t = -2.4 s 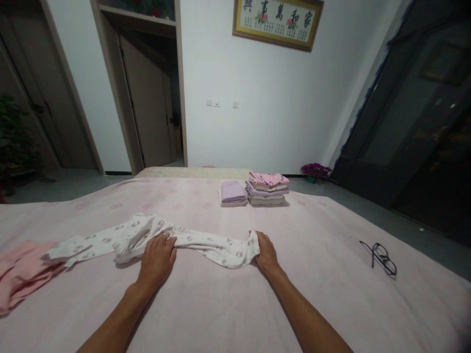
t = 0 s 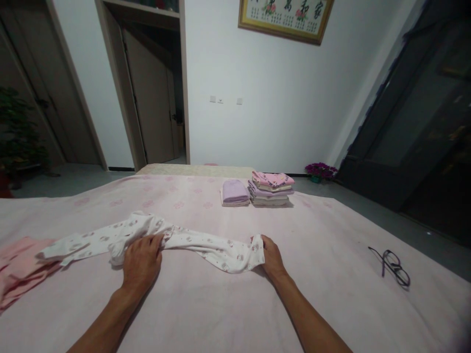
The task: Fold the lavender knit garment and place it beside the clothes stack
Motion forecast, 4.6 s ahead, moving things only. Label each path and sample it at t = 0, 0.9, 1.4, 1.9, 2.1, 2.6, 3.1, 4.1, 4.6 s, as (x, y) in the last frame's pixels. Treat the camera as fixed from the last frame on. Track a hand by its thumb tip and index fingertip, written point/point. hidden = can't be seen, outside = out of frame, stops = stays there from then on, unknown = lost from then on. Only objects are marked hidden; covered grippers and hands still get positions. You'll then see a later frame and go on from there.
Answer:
white patterned pajama pants: (151, 232) (153, 231) (154, 229) (157, 227) (158, 227) (159, 230) (160, 227) (214, 239) (212, 242)
left hand: (157, 248)/(163, 236) (156, 245)/(162, 234) (158, 241)/(158, 236) (160, 240)/(159, 236) (163, 243)/(162, 238) (165, 246)/(165, 240) (167, 245)/(167, 240) (204, 255)/(210, 248) (151, 246)/(151, 237)
right hand: (257, 245)/(251, 243) (256, 244)/(251, 244) (257, 244)/(251, 242) (260, 236)/(252, 234) (247, 247)/(244, 239) (249, 253)/(244, 254) (249, 252)/(246, 255) (235, 224)/(233, 224) (248, 243)/(244, 242)

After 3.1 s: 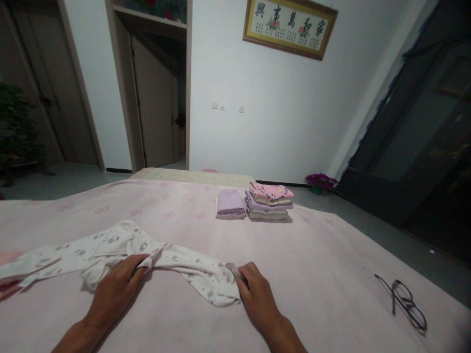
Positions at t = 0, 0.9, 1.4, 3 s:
white patterned pajama pants: (140, 245) (200, 262) (199, 262) (226, 272)
left hand: (147, 266)/(148, 259) (186, 284)/(195, 273) (131, 264)/(133, 252) (123, 231)/(128, 229)
right hand: (240, 278)/(237, 282) (226, 245)/(224, 244) (240, 267)/(235, 265) (275, 253)/(279, 242)

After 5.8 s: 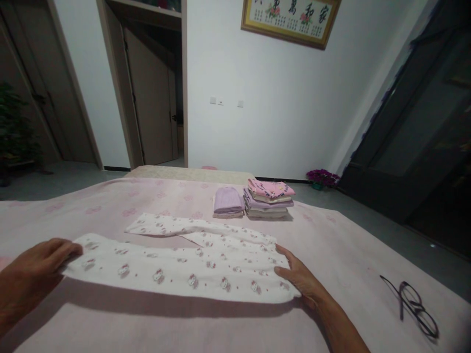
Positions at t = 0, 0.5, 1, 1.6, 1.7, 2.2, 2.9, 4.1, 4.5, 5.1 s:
right hand: (276, 267)/(274, 246) (278, 247)/(279, 241) (275, 241)/(279, 230) (267, 239)/(263, 231) (257, 243)/(251, 237) (250, 250)/(251, 237) (248, 253)/(250, 239) (252, 252)/(244, 241) (235, 265)/(226, 253) (237, 268)/(228, 252)

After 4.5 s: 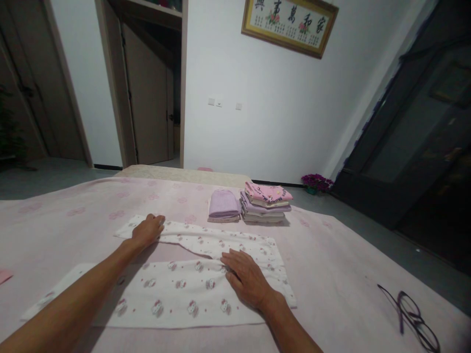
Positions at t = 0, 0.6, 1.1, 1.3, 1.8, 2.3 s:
left hand: (162, 224)/(164, 221) (164, 218)/(163, 214) (173, 219)/(175, 222) (187, 222)/(188, 222) (193, 222)/(194, 217) (203, 259)/(208, 256)
right hand: (230, 275)/(221, 261) (232, 277)/(223, 260) (235, 261)/(229, 256) (234, 263)/(229, 258) (240, 257)/(235, 250) (269, 250)/(268, 239)

